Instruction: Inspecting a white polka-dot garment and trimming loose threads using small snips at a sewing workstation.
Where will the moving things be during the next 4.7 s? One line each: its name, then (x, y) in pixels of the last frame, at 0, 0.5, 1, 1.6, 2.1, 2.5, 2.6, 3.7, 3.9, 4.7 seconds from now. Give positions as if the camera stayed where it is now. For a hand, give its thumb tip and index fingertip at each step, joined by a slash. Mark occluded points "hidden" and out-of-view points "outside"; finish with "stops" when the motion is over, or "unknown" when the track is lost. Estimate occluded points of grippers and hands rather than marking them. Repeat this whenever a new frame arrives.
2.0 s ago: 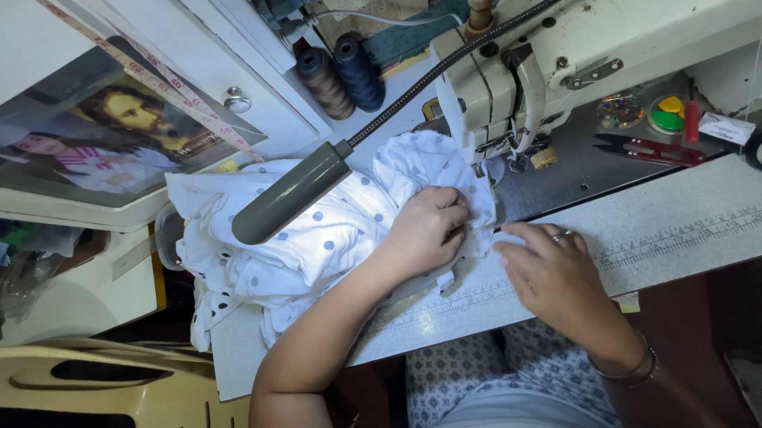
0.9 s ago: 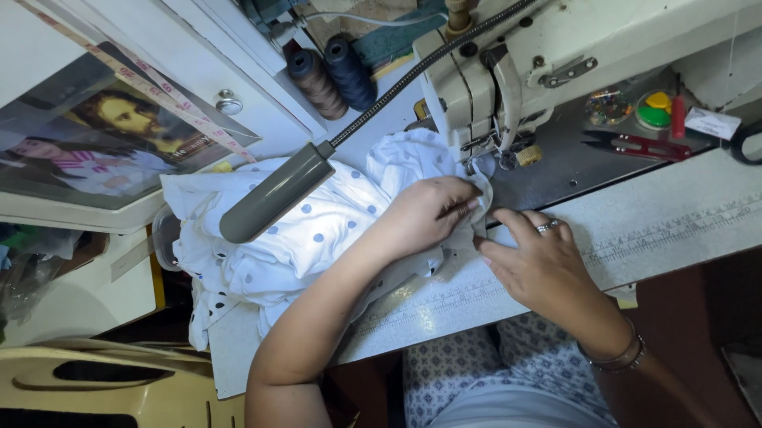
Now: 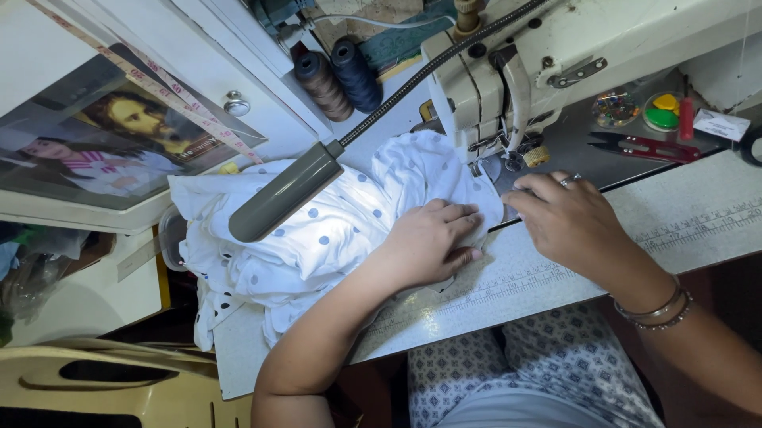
left hand: (479, 255)/(481, 216) (481, 252)/(477, 219) (470, 222)/(474, 215) (469, 228)/(476, 216) (475, 221)/(478, 207) (471, 208)/(475, 191) (469, 206)/(473, 186) (361, 165)/(366, 148) (430, 209)/(425, 214) (452, 224)/(460, 224)
right hand: (534, 213)/(510, 203) (526, 217)/(487, 211) (533, 218)/(492, 213) (534, 216)/(493, 212) (537, 210)/(496, 204) (528, 188)/(492, 183) (526, 186)/(490, 182) (490, 201)/(486, 195) (481, 222)/(476, 215) (519, 229)/(497, 231)

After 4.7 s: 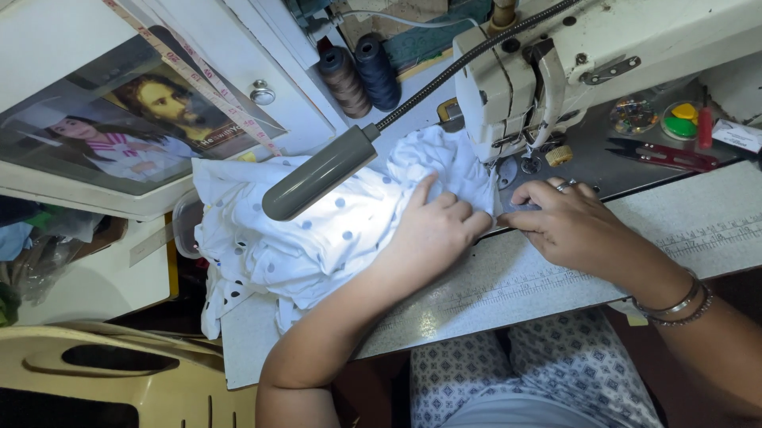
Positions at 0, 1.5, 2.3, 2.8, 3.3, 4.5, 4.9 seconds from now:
left hand: (469, 222)/(477, 222) (448, 199)/(454, 203) (438, 184)/(441, 188) (482, 207)/(471, 218) (433, 213)/(440, 206) (402, 242)/(399, 215) (471, 215)/(480, 209)
right hand: (534, 231)/(511, 232) (518, 233)/(508, 224) (494, 222)/(487, 198) (500, 216)/(494, 198) (501, 222)/(488, 205) (520, 267)/(512, 273) (514, 272)/(504, 269)

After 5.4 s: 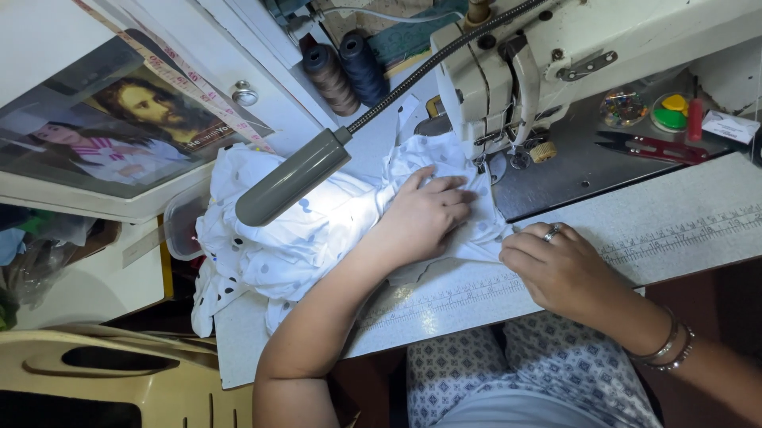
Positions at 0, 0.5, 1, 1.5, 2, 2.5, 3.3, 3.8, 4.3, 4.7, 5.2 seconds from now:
left hand: (464, 220)/(470, 217) (468, 228)/(486, 205) (441, 197)/(453, 199) (449, 194)/(449, 198) (449, 203)/(453, 194) (455, 200)/(460, 185) (457, 205)/(465, 200) (480, 215)/(480, 210) (469, 222)/(477, 206) (479, 239)/(476, 209) (485, 256)/(485, 208)
right hand: (520, 261)/(503, 260) (514, 266)/(494, 262) (527, 219)/(518, 208) (518, 213)/(500, 214) (517, 214)/(502, 210) (508, 214)/(496, 212) (510, 209)/(496, 209) (510, 210)/(495, 204) (513, 213)/(505, 209) stops

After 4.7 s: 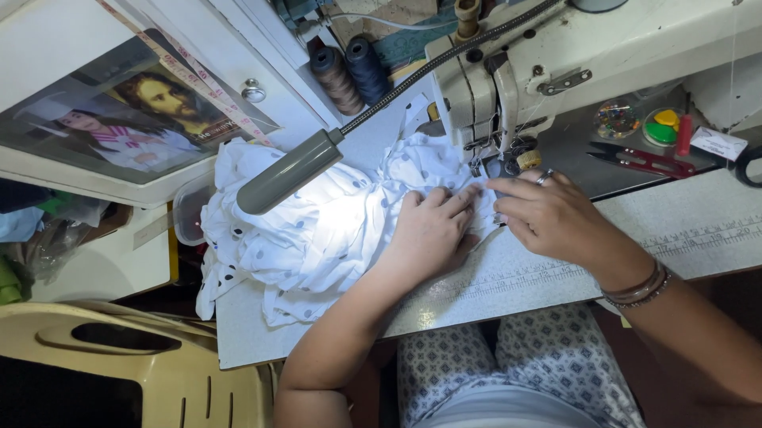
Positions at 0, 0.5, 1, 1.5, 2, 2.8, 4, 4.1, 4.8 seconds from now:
left hand: (471, 240)/(470, 211) (475, 256)/(478, 210) (473, 254)/(472, 220) (478, 258)/(462, 211) (464, 230)/(455, 212) (248, 225)/(226, 182) (464, 227)/(469, 214) (466, 231)/(472, 213) (483, 249)/(477, 202)

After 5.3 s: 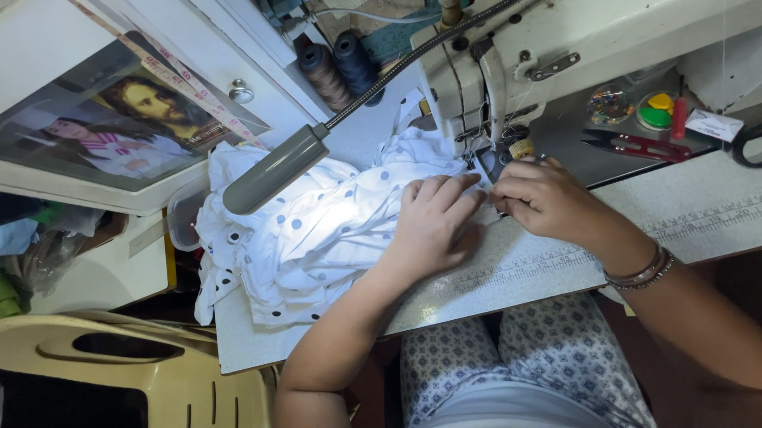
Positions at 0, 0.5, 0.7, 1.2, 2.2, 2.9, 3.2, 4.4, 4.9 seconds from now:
left hand: (472, 228)/(481, 199) (479, 226)/(477, 229) (481, 233)/(482, 238) (477, 238)/(482, 234) (476, 214)/(476, 217) (491, 243)/(460, 198) (488, 245)/(458, 199) (475, 225)/(448, 181) (449, 218)/(450, 185)
right hand: (501, 202)/(498, 206) (500, 204)/(497, 208) (499, 207)/(494, 211) (507, 201)/(497, 193) (489, 202)/(477, 195) (515, 196)/(505, 210) (516, 198)/(500, 208) (495, 191)/(488, 193) (497, 185)/(486, 181)

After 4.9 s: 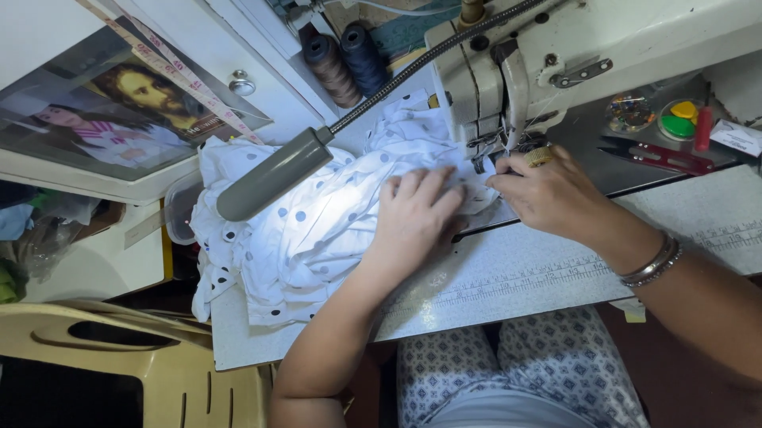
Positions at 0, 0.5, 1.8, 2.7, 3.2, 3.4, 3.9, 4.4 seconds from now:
left hand: (454, 224)/(457, 190) (477, 224)/(473, 228) (465, 215)/(481, 202) (456, 216)/(478, 200) (457, 195)/(467, 179) (447, 191)/(462, 178) (471, 210)/(475, 193) (419, 190)/(420, 188)
right hand: (505, 192)/(494, 187) (501, 207)/(490, 190) (514, 213)/(504, 216) (514, 202)/(506, 218) (504, 188)/(486, 193) (507, 197)/(492, 193) (514, 205)/(500, 201) (504, 199)/(496, 189)

